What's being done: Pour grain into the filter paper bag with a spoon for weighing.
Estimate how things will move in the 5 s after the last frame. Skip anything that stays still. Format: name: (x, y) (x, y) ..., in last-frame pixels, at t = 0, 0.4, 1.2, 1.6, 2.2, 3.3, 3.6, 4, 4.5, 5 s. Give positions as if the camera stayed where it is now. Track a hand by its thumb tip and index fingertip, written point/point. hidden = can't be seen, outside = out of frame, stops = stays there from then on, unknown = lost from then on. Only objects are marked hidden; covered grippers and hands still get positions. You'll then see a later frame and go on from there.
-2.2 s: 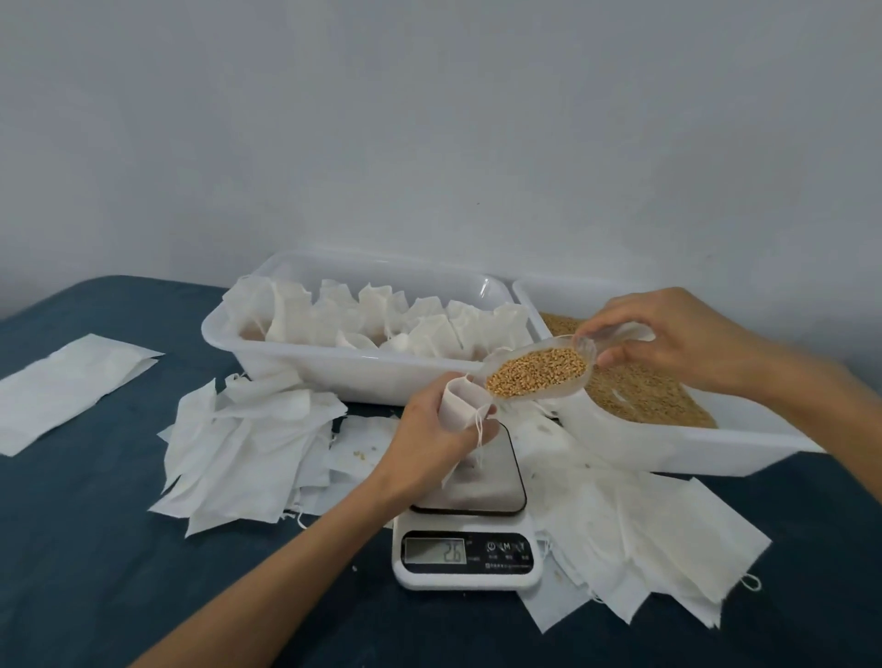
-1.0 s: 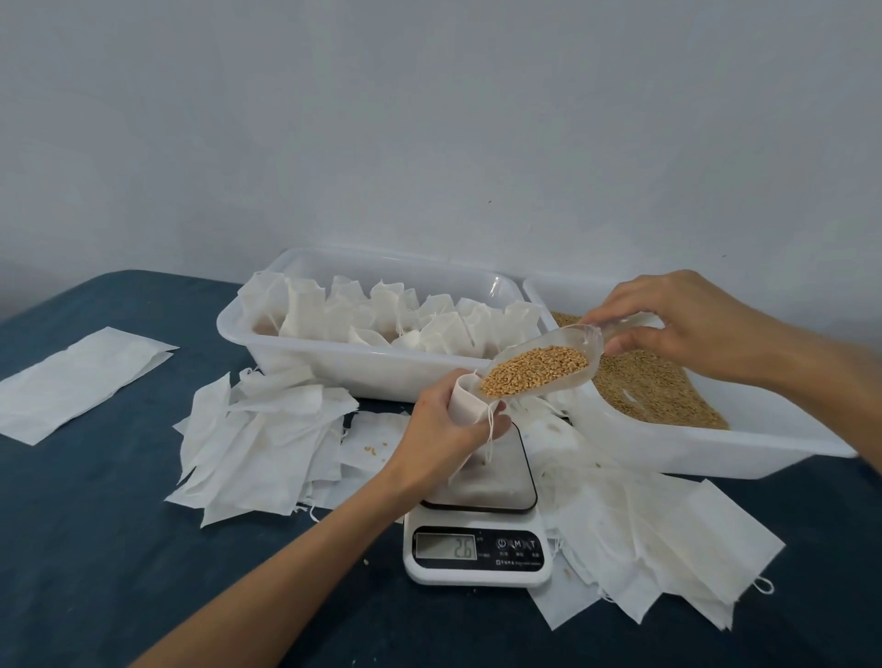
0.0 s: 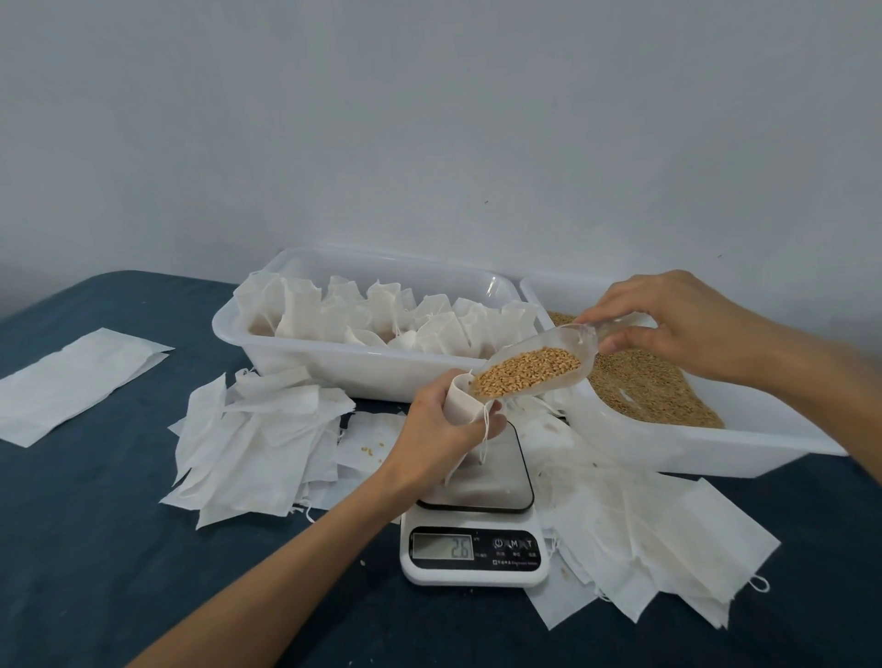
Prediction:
clear plastic scoop: (555, 361) (553, 360) (551, 358) (550, 357) (549, 358) (543, 372) (543, 363) (545, 360) (636, 377) (628, 399)
right hand: (598, 345)/(572, 326) (596, 344)/(570, 324) (594, 341)/(569, 321) (594, 340)/(568, 322) (594, 340)/(568, 322) (590, 366)/(570, 344) (590, 353)/(564, 332) (591, 370)/(579, 358) (659, 389)/(672, 395) (619, 339)/(621, 332)

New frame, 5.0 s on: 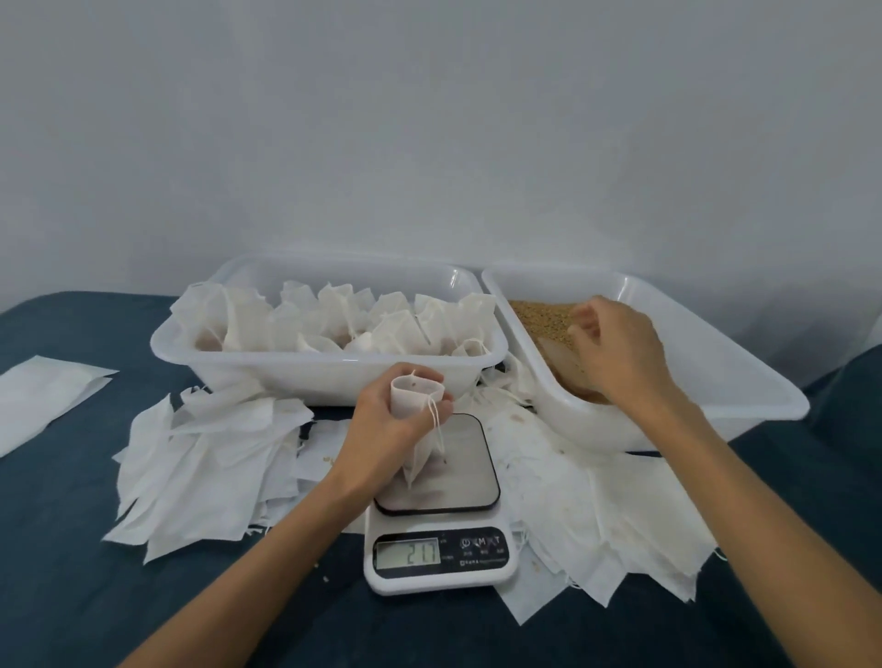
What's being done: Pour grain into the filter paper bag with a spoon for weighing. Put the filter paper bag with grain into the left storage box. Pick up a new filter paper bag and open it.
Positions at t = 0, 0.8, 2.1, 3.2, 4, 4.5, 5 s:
white drawstring filter paper bag: (416, 424) (340, 314) hidden hidden hidden hidden hidden
white drawstring filter paper bag: hidden hidden (578, 524) (527, 446) (465, 389) (455, 368) (465, 388)
left hand: (449, 402)/(441, 387) (325, 284)/(350, 292) (574, 507)/(579, 459) (494, 392)/(512, 390) (432, 374)/(430, 374) (487, 407)/(473, 396) (478, 396)/(475, 401)
right hand: (576, 324)/(578, 317) (487, 374)/(476, 371) (615, 316)/(584, 320) (605, 319)/(578, 322) (488, 379)/(491, 377) (481, 379)/(471, 391) (484, 378)/(463, 375)

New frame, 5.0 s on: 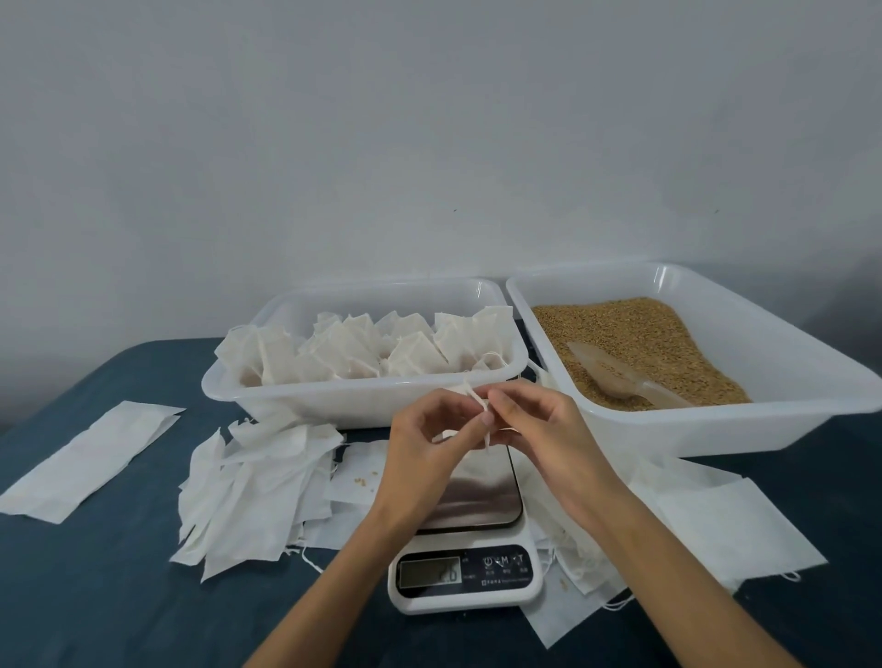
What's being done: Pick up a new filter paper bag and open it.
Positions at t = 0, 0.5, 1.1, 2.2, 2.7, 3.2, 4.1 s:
white drawstring filter paper bag: (475, 405) (460, 399) (480, 422) (472, 388) (471, 397) (474, 411) (471, 438)
left hand: (489, 412)/(487, 417) (480, 414)/(487, 420) (478, 410)/(482, 419) (439, 392)/(443, 375) (437, 393)/(442, 376) (488, 413)/(459, 353) (517, 434)/(498, 385)
right hand: (494, 393)/(474, 391) (477, 408)/(475, 389) (489, 400)/(473, 406) (496, 383)/(497, 407) (492, 390)/(505, 429) (501, 397)/(500, 415) (403, 362)/(460, 445)

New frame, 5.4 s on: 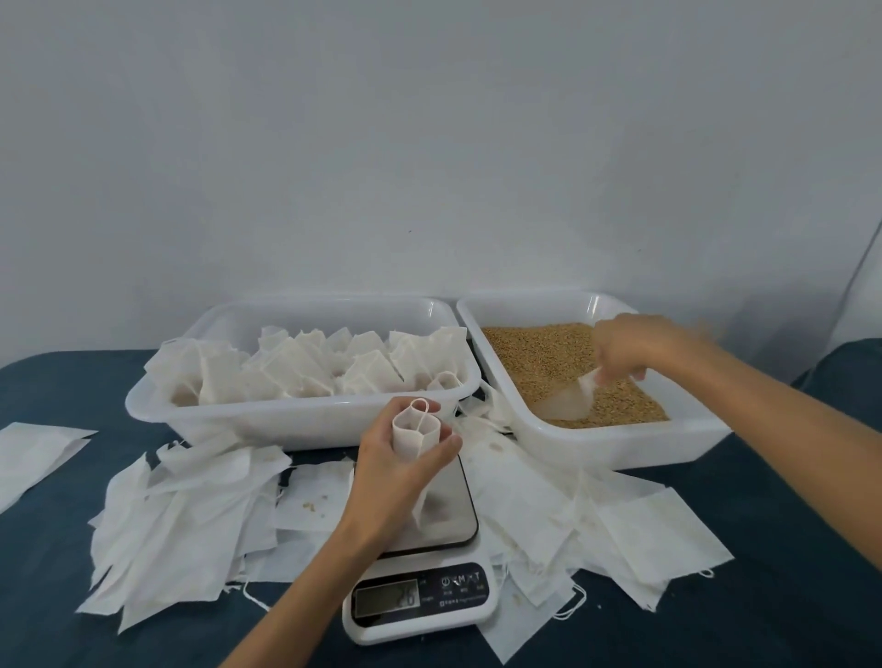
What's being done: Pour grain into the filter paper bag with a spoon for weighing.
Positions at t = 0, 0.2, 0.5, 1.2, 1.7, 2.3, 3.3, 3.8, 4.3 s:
clear plastic scoop: (573, 399) (548, 387) (525, 364) (570, 344) (508, 378) (491, 393) (480, 387) stops
right hand: (597, 376)/(621, 370) (586, 366)/(589, 373) (543, 365)/(549, 369) (589, 354)/(600, 360) (535, 382)/(531, 372) (525, 376)/(510, 355) (520, 359)/(503, 339) stops

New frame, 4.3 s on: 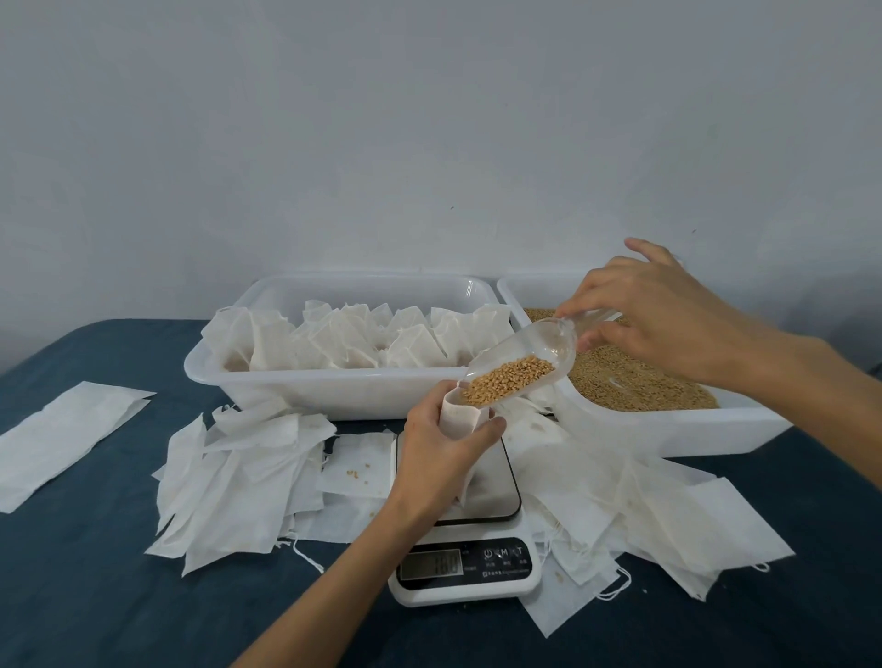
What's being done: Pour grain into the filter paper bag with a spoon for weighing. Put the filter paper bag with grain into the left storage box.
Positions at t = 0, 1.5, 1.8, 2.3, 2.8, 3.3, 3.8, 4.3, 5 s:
clear plastic scoop: (529, 361) (528, 361) (522, 374) (593, 335) (609, 370) stops
white drawstring filter paper bag: (463, 426) (463, 427) (461, 428) (459, 433) (462, 431) (455, 442) (459, 444) (489, 427) (502, 446)
left hand: (503, 418)/(490, 396) (500, 415)/(488, 392) (496, 412)/(486, 392) (497, 414)/(481, 396) (500, 413)/(482, 396) (498, 419)/(488, 394) (494, 417)/(489, 405) (488, 392)/(501, 420) (493, 422)/(493, 413)
right hand: (574, 335)/(554, 312) (571, 336)/(553, 312) (564, 370)/(560, 354) (619, 359)/(629, 360) (646, 377)/(651, 377) (528, 386)/(520, 376) (511, 414)/(502, 404) (453, 428)/(464, 377) (505, 395)/(473, 426)

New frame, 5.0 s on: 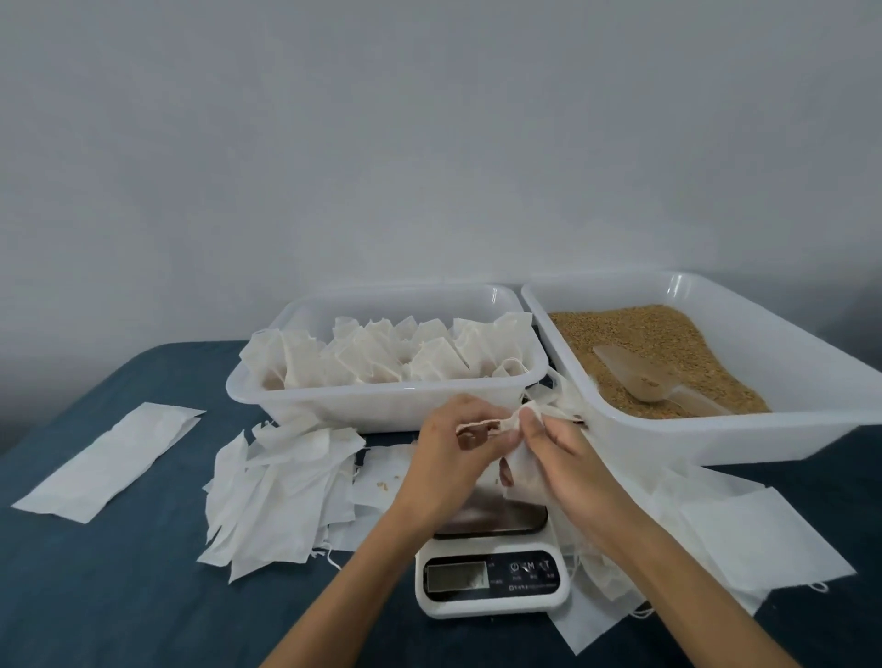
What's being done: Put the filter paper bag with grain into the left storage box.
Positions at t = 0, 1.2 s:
white drawstring filter paper bag: (524, 457) (346, 328)
left hand: (514, 433)/(514, 424) (340, 338)/(336, 341)
right hand: (524, 406)/(495, 438) (533, 416)/(497, 413)

